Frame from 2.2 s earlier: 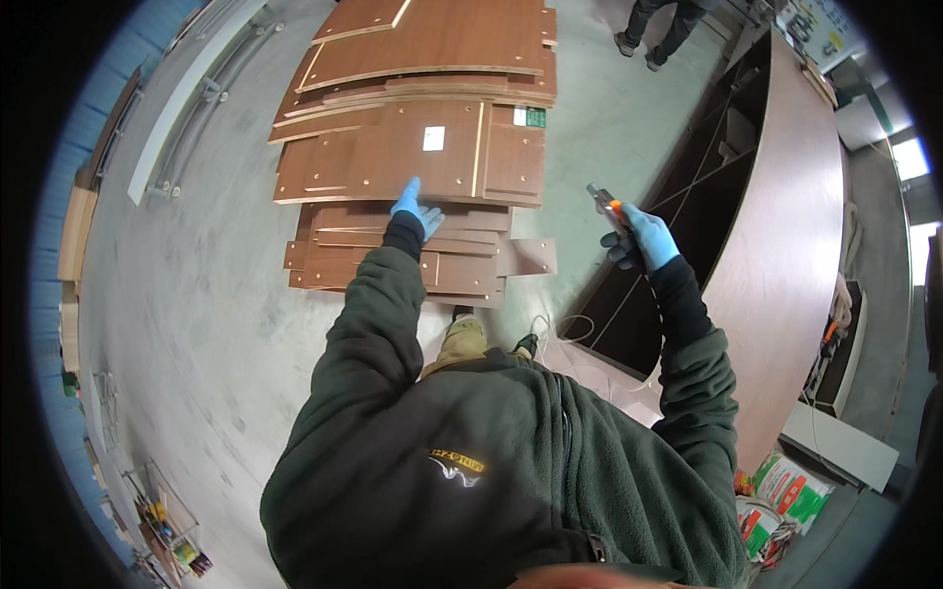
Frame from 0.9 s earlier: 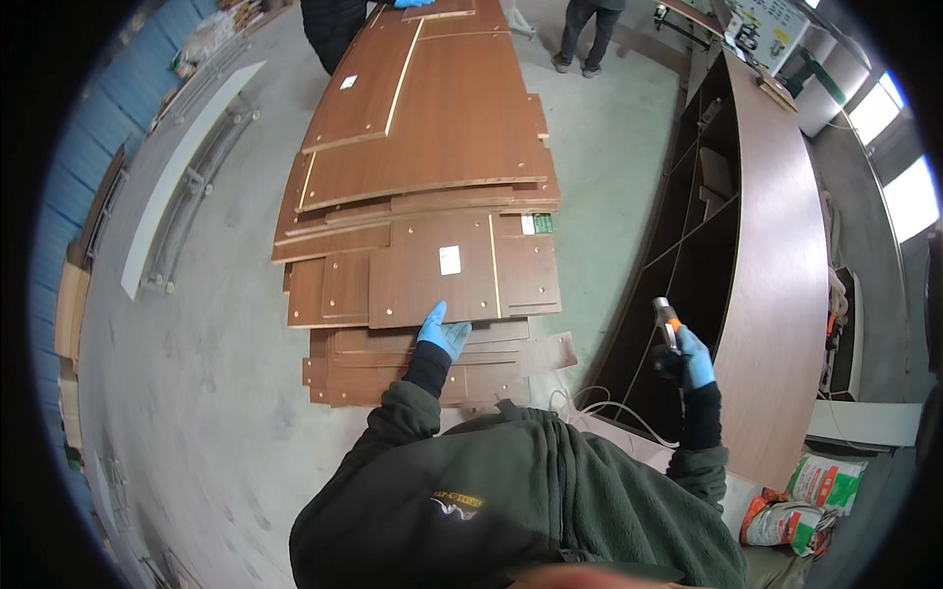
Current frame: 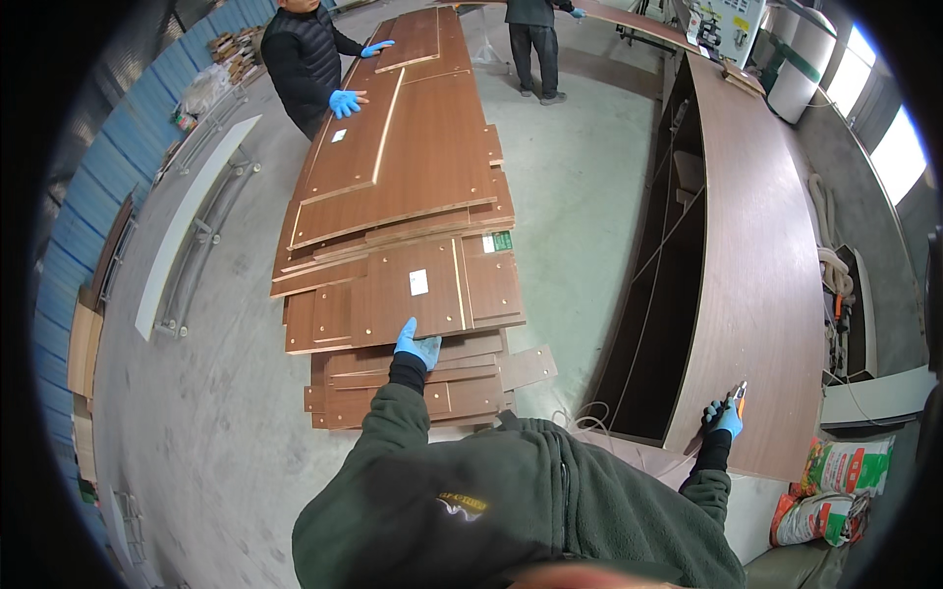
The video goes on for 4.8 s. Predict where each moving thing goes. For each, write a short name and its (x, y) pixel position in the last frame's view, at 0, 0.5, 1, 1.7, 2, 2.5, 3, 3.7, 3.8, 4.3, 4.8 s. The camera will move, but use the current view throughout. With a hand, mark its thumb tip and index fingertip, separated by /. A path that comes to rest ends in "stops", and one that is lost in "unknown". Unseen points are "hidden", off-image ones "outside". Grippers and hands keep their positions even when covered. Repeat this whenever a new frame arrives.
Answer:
bunch of small brown panels with white label: (411, 289) (411, 287) (411, 287) (410, 287) (410, 288) (410, 286) (411, 288) (410, 286) (410, 287) (377, 339) (340, 413)
left hand: (411, 317)/(424, 323) (412, 316)/(425, 323) (411, 316)/(423, 322) (411, 316)/(422, 322) (410, 317)/(420, 321) (410, 315)/(421, 321) (411, 316)/(422, 322) (411, 315)/(423, 319) (411, 316)/(421, 320) (376, 380)/(368, 366) (345, 454)/(342, 439)
right hand: (731, 395)/(726, 401) (730, 394)/(728, 396) (728, 394)/(725, 397) (728, 395)/(724, 398) (728, 393)/(724, 398) (726, 394)/(723, 398) (728, 394)/(723, 397) (727, 394)/(722, 398) (727, 394)/(722, 398) (724, 392)/(719, 396) (717, 383)/(715, 384)

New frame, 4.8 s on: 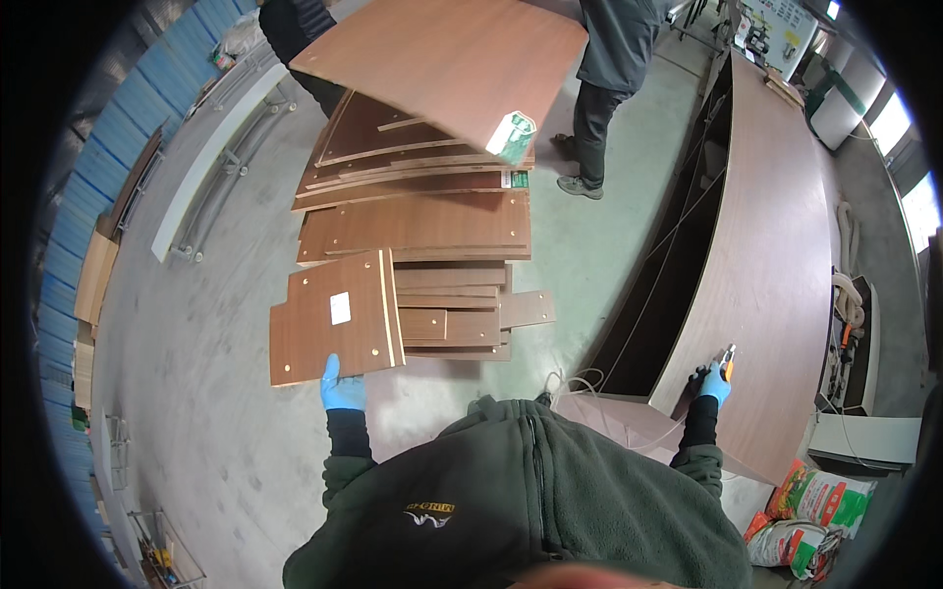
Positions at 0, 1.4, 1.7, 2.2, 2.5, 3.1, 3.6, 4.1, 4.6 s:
orange and silver air blow gun: (726, 365) (535, 58) (521, 52) (429, 60) (470, 80) (532, 191) (709, 85) (505, 97) (645, 231)
bunch of small brown panels with white label: (336, 317) (373, 275) (364, 271) (357, 256) (380, 239) (414, 83) (408, 94) (413, 89) (417, 84)
left hand: (333, 357)/(333, 344) (368, 318)/(361, 302) (360, 312)/(357, 316) (353, 297)/(353, 303) (364, 273)/(369, 267) (403, 92)/(407, 90) (397, 98)/(404, 104) (390, 99)/(397, 114) (395, 209)/(412, 213)
right hand: (712, 359)/(710, 360) (535, 58)/(540, 77) (504, 52)/(533, 59) (421, 66)/(443, 68) (463, 72)/(471, 88) (546, 178)/(530, 194) (711, 74)/(702, 81) (501, 89)/(517, 112) (649, 228)/(638, 237)

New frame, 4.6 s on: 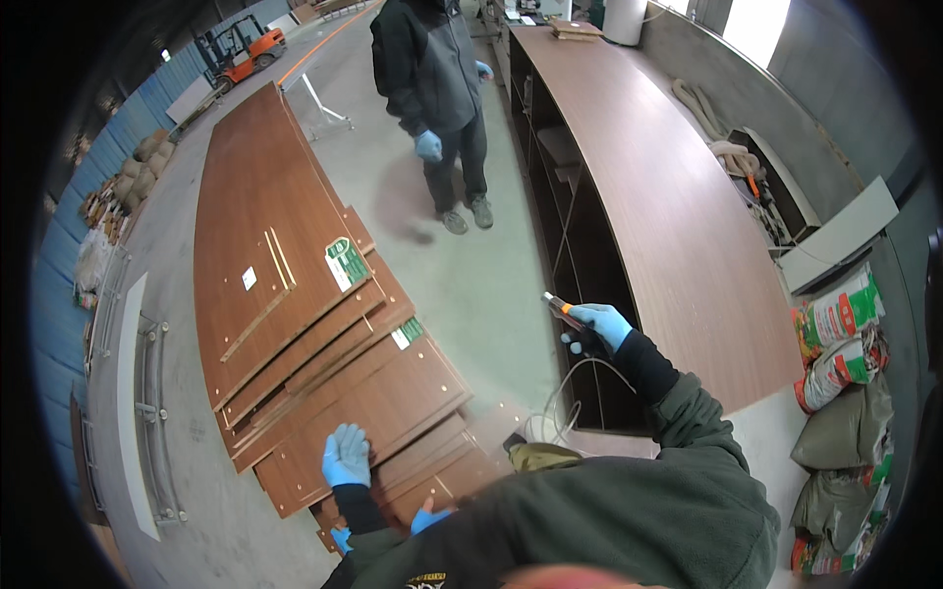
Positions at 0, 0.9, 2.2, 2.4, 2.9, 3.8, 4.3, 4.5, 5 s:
orange and silver air blow gun: (566, 311) (727, 401) (770, 329) (764, 318) (742, 263) (751, 246) (742, 246) (739, 242) (737, 239)
left hand: (327, 434)/(342, 423) (455, 452)/(468, 445) (615, 475)/(616, 469) (616, 487)/(617, 482) (627, 469)/(625, 465) (656, 397)/(654, 397) (611, 399)/(611, 400) (589, 356)/(589, 359) (510, 289)/(517, 297)
right hand: (569, 307)/(562, 318) (709, 379)/(699, 386) (738, 320)/(738, 324) (732, 309)/(732, 313) (714, 259)/(714, 243) (722, 256)/(725, 232) (714, 255)/(728, 233) (720, 249)/(734, 237) (734, 263)/(753, 252)

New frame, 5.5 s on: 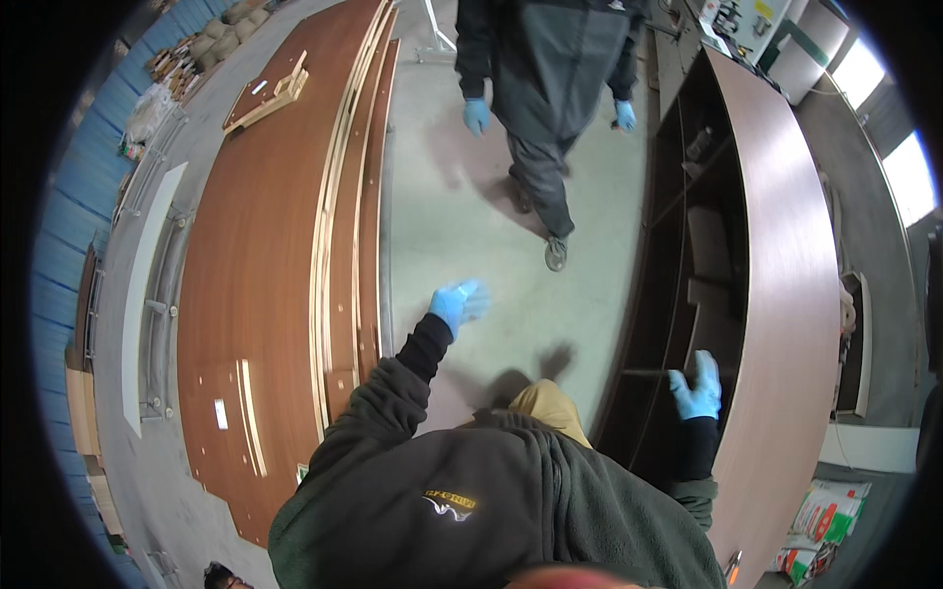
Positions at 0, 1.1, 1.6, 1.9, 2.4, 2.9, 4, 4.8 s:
cart stacked with long brown panels: (273, 265) (273, 265) (273, 265) (273, 265) (273, 265) (273, 265) (307, 108) (325, 89)
left hand: (472, 282)/(481, 283) (386, 18)/(378, 14) (377, 11)/(364, 9) (370, 12)/(356, 16) (352, 29)/(343, 33) (371, 52)/(376, 67) (406, 53)/(409, 66) (391, 62)/(396, 75)
right hand: (675, 376)/(701, 354) (456, 31)/(457, 37) (403, 6)/(404, 11) (387, 22)/(385, 30) (381, 46)/(382, 54) (332, 46)/(329, 56) (314, 84)/(316, 92) (309, 90)/(315, 97)

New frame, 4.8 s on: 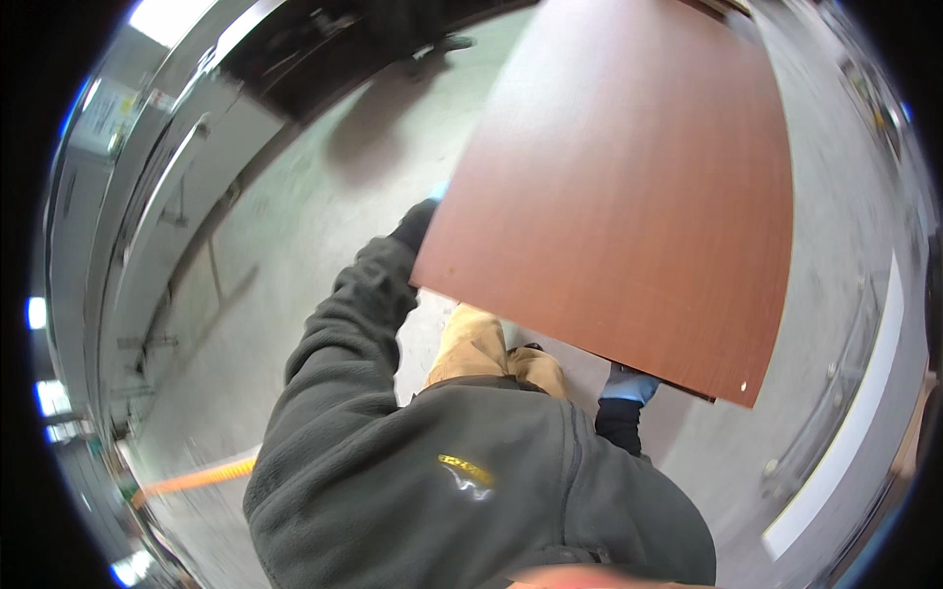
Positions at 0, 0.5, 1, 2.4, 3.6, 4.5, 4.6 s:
cart stacked with long brown panels: (641, 103) (650, 106) (647, 126) (658, 88) (623, 124) (554, 290) (540, 327)
left hand: (467, 165)/(476, 176) (486, 161)/(490, 169) (485, 160)/(488, 171) (490, 161)/(493, 177) (432, 225)/(438, 215) (344, 393)/(359, 372) (332, 419)/(347, 393)
right hand: (663, 359)/(654, 342) (685, 343)/(671, 331) (686, 349)/(662, 337) (663, 365)/(642, 353) (586, 466)/(578, 437) outside/(473, 572) outside/(462, 584)

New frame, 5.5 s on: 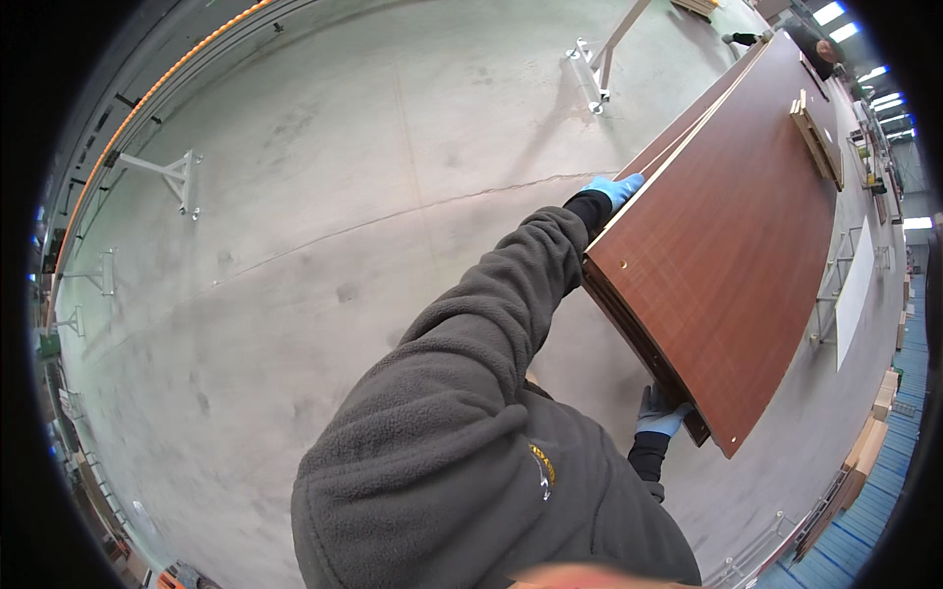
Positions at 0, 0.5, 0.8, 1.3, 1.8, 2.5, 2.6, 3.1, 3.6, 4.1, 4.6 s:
cart stacked with long brown panels: (744, 199) (716, 365) (691, 407) (636, 565) (636, 557) (623, 554) (640, 561) (637, 577) (633, 551) (596, 587) outside
left hand: (641, 181)/(622, 202) (580, 350)/(563, 338) (546, 436)/(531, 408) (486, 539)/(476, 505) (485, 553)/(468, 516) (476, 525)/(483, 515) (509, 528)/(516, 513) (541, 539)/(546, 522) (538, 501)/(529, 501) (520, 537)/(515, 520) (436, 561)/(437, 544)
right hand: (694, 402)/(677, 386) (625, 520)/(621, 498) (606, 560)/(603, 537) outside outside outside outside (504, 586)/(510, 563) (498, 582)/(498, 556) outside/(478, 572) (371, 587)/(376, 570)

